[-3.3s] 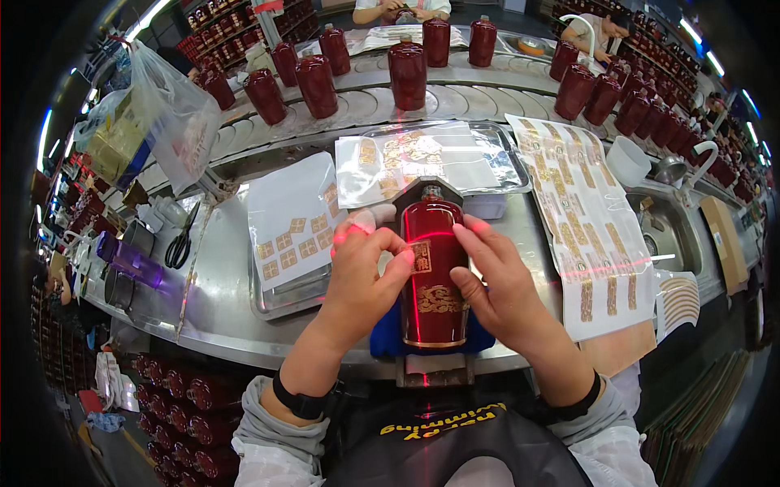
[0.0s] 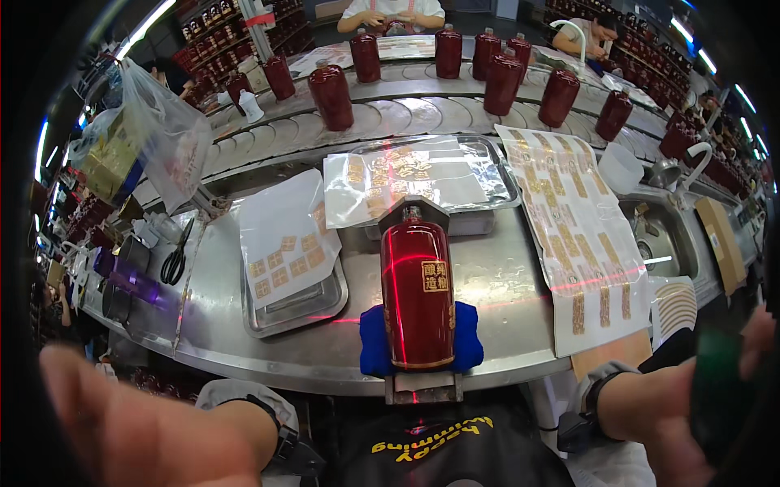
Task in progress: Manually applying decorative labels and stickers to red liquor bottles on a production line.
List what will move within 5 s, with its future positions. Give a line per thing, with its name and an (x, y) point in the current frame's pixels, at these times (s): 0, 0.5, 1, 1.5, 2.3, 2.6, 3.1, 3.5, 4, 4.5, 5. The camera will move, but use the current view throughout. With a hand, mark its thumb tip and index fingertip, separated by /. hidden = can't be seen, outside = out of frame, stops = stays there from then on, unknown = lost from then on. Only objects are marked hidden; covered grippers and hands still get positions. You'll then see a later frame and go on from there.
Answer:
red liquor bottle: (418, 292) (417, 293) (413, 293) (412, 292) (408, 290) (406, 291) (412, 291) (409, 292) (406, 292) (407, 287) (400, 292)
green plastic scraper: (719, 384) (549, 315) (458, 278) (456, 278) (449, 276) (447, 274) (426, 212) (417, 267) (397, 257) (455, 247) (437, 237)

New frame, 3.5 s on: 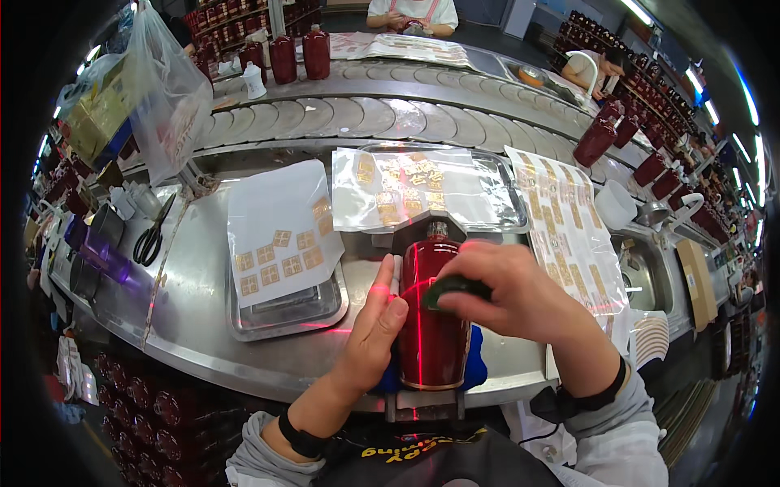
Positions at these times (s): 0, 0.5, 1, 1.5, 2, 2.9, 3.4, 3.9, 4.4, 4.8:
red liquor bottle: (434, 312) (432, 312) (435, 307) (423, 310) (431, 310) outside outside outside hidden hidden
green plastic scraper: (453, 290) (438, 279) (488, 272) (476, 262) (462, 251) (486, 344) (377, 291) (440, 274) hidden hidden
left hand: (398, 296)/(393, 260) (390, 312)/(385, 268) (425, 363)/(420, 294) (401, 286)/(391, 228) (431, 224)/(449, 240) outside outside outside outside (210, 417)/(198, 407)
right hand: (458, 276)/(464, 259) (433, 287)/(440, 274) (485, 280)/(489, 266) (476, 249)/(490, 242) (454, 276)/(457, 258) (481, 339)/(479, 315) (381, 284)/(362, 242) (446, 255)/(429, 217) (492, 95)/(472, 84) (464, 70)/(459, 57)

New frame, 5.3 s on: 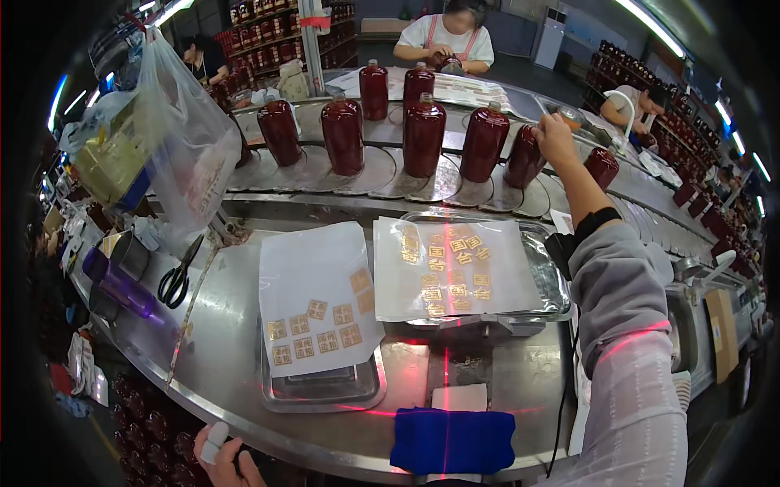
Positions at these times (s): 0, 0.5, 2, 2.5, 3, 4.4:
red liquor bottle: (526, 156) (572, 401) (245, 355) (194, 327) stops
red liquor bottle: (342, 136) (342, 136) (342, 136) (567, 171) (626, 304) (467, 407)
left hand: (241, 453)/(231, 439) (517, 422)/(473, 308) (196, 346)/(203, 305) (204, 322)/(159, 310) (420, 389)/(366, 294) (456, 369)/(480, 354)
right hand: (532, 130)/(540, 125) (617, 284)/(625, 288) (547, 149)/(543, 120) (588, 140)/(592, 136) (683, 244)/(678, 226) (482, 223)/(479, 215)

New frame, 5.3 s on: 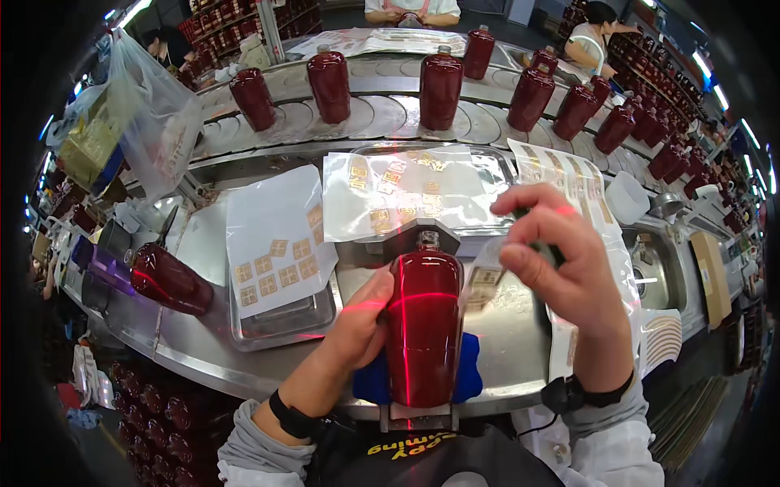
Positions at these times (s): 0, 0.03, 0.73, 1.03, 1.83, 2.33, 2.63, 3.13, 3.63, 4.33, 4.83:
green plastic scraper: (548, 250) (540, 250) hidden hidden hidden (453, 266) (457, 276) (464, 294) (471, 311) (466, 283) (462, 263)
gold character decal with emblem: (484, 282) (483, 293) (438, 305) (422, 304) stops
left hand: (395, 275)/(424, 262) (395, 274)/(424, 262) (400, 360)/(371, 281) (411, 323)/(384, 264) (405, 326)/(384, 265) (406, 325)/(382, 264) (408, 326)/(382, 264) (406, 324)/(386, 266) (405, 321)/(387, 268) (408, 267)/(400, 241) (412, 270)/(407, 245)
right hand: (501, 251)/(512, 242) (502, 268)/(512, 258) (456, 297)/(469, 286) (426, 281)/(439, 272) (419, 278)/(434, 269) (422, 277)/(436, 266) (457, 257)/(446, 235) (445, 311)/(456, 257) (435, 324)/(460, 253) (430, 317)/(429, 268) (456, 244)/(460, 226)

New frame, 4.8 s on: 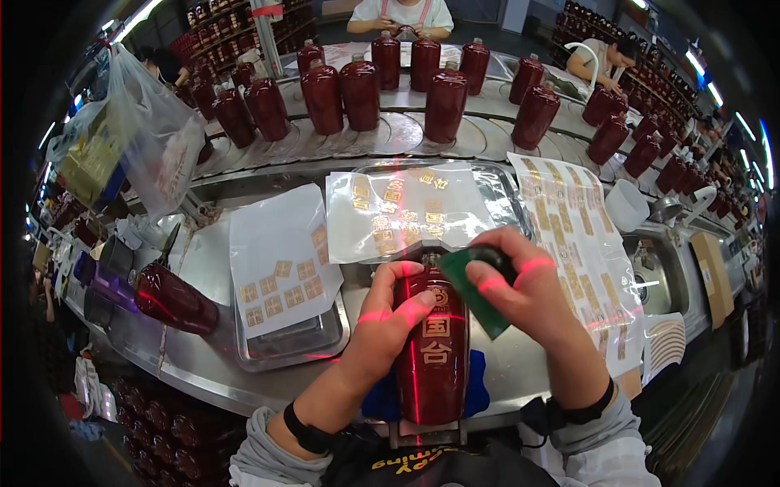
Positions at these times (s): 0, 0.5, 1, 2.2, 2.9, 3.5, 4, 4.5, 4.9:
green plastic scraper: (478, 287) (476, 307) (454, 305) (448, 328) (495, 348) (497, 344) (476, 306) (490, 311) (495, 312)
left hand: (428, 295)/(421, 268) (436, 336)/(437, 292) (390, 308)/(393, 258) (422, 418)/(392, 353) (444, 431)/(433, 347) (431, 411)/(430, 357) (435, 396)/(431, 331) (431, 384)/(428, 320) (434, 370)/(426, 305)
right hand: (472, 269)/(475, 250) (474, 286)/(474, 275) (449, 320)/(449, 298) (463, 372)/(443, 358) (491, 330)/(490, 326) (489, 354)/(492, 338) (471, 319)/(474, 302) (487, 325)/(491, 310) (487, 327)/(490, 306)

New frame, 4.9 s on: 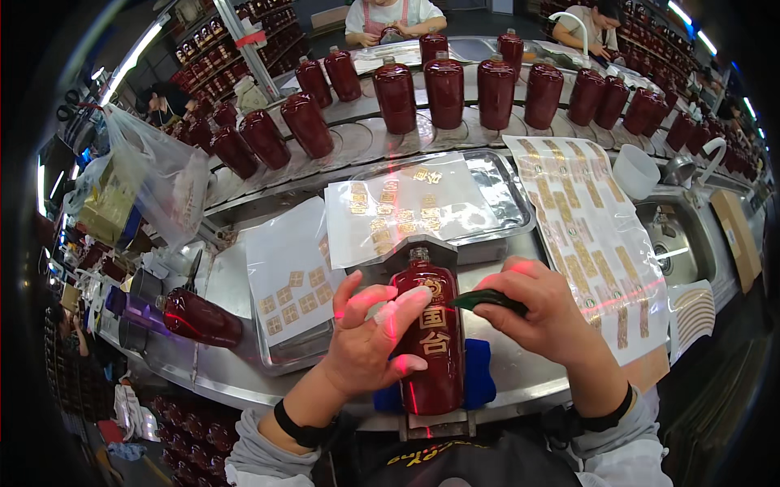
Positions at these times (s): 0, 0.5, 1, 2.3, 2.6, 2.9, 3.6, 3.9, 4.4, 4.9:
green plastic scraper: (484, 300) (446, 403) (530, 329) hidden (676, 241) (661, 250) hidden hidden hidden hidden
gold character decal with emblem: (433, 317) (431, 317) (417, 312) (434, 317) stops
long gold patterned decal strip: (643, 306) (643, 306) (643, 306) (644, 270) (648, 266) (636, 269) (605, 233) (601, 232) (601, 194) (586, 212)
left hand: (430, 362)/(416, 299) (409, 364)/(399, 305) (426, 409)/(420, 340) (431, 423)/(385, 341) (551, 322)/(554, 247) (629, 232)/(628, 227) (546, 180)/(543, 192) (477, 230)/(482, 240) (393, 301)/(413, 297) (345, 330)/(362, 324)
right hand: (476, 315)/(478, 294) (463, 393)/(453, 376) (538, 333)/(536, 306) (649, 233)/(655, 232) (653, 240)/(658, 233) (642, 254)/(631, 240) (623, 220)/(624, 216) (625, 215)/(625, 212) (621, 170)/(622, 170) (606, 202)/(609, 198)

